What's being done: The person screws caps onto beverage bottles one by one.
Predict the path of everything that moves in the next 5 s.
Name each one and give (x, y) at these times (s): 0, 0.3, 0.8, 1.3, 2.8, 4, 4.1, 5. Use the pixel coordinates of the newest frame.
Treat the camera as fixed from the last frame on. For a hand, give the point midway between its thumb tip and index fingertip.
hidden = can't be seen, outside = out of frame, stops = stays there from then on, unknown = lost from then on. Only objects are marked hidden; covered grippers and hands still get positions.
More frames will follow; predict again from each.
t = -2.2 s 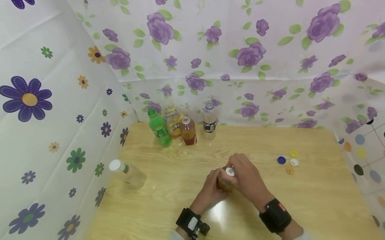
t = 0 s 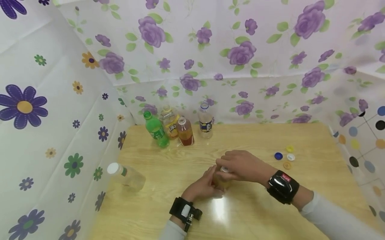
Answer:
right hand: (218, 171) (219, 174) (217, 162) (220, 170) (218, 167) (219, 165) (219, 165) (216, 172)

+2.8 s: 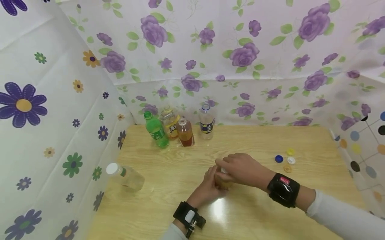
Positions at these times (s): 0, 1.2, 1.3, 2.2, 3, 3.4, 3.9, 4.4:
amber tea bottle with yellow label: (221, 181) (221, 181) (221, 181) (221, 185) (221, 183) (222, 184) (221, 188) (222, 187)
left hand: (224, 176) (224, 177) (224, 177) (223, 182) (224, 183) (225, 183) (226, 190) (225, 188)
right hand: (218, 169) (219, 167) (219, 167) (217, 174) (217, 171) (219, 171) (217, 178) (216, 176)

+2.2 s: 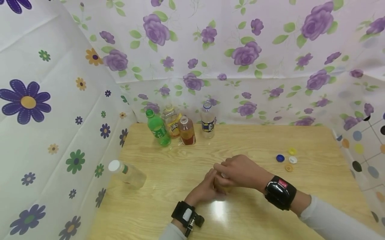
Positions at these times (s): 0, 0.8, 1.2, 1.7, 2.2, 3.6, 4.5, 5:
amber tea bottle with yellow label: (222, 183) (222, 182) (223, 182) (222, 187) (223, 185) (221, 181) (217, 178) (201, 174)
white cap with printed code: (224, 174) hidden hidden hidden hidden (225, 171) (217, 167) (199, 163)
left hand: (224, 180) (225, 181) (226, 182) (227, 189) (226, 186) (223, 179) (216, 178) (200, 174)
right hand: (218, 172) (218, 169) (220, 170) (218, 176) (218, 174) (220, 170) (243, 180) (248, 184)

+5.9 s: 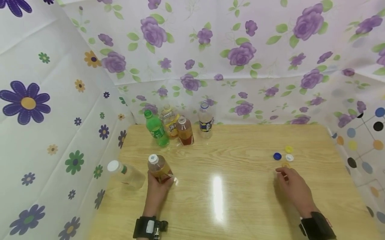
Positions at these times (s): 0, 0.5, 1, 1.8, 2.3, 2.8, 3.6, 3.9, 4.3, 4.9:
amber tea bottle with yellow label: (161, 169) (151, 171) (148, 173) (146, 174) (148, 173) (146, 170) stops
white cap with printed code: (153, 159) (144, 160) (141, 163) stops
gold bottle cap: (286, 165) (286, 165) (286, 164) (287, 161) (283, 159) (283, 158) (279, 159) hidden hidden hidden
left hand: (164, 171) (156, 175) (154, 177) (153, 181) (154, 183) (155, 186) (168, 179) (169, 162) (165, 141) (154, 128)
right hand: (273, 171) (285, 165) (281, 161) (280, 160) (274, 157) (274, 156) (272, 155) (269, 155) (264, 158) (259, 164)

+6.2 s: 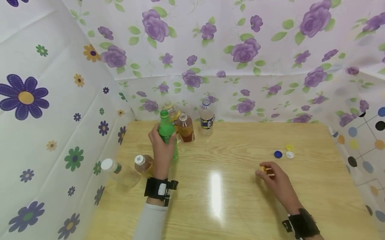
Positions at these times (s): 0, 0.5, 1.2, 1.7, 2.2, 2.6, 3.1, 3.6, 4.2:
gold bottle cap: (263, 169) (259, 168) (254, 166) (250, 164) (248, 167) (248, 178) (242, 179) (240, 171) (239, 167)
green soda bottle: (168, 135) (185, 143) (214, 162) (222, 170) (228, 178) (227, 181) (224, 182) (223, 179) (222, 179)
left hand: (165, 128) (185, 135) (214, 156) (222, 166) (229, 175) (228, 179) (226, 179) (224, 175) (223, 175)
right hand: (255, 167) (251, 166) (246, 164) (243, 165) (242, 168) (241, 178) (236, 177) (232, 170) (230, 171)

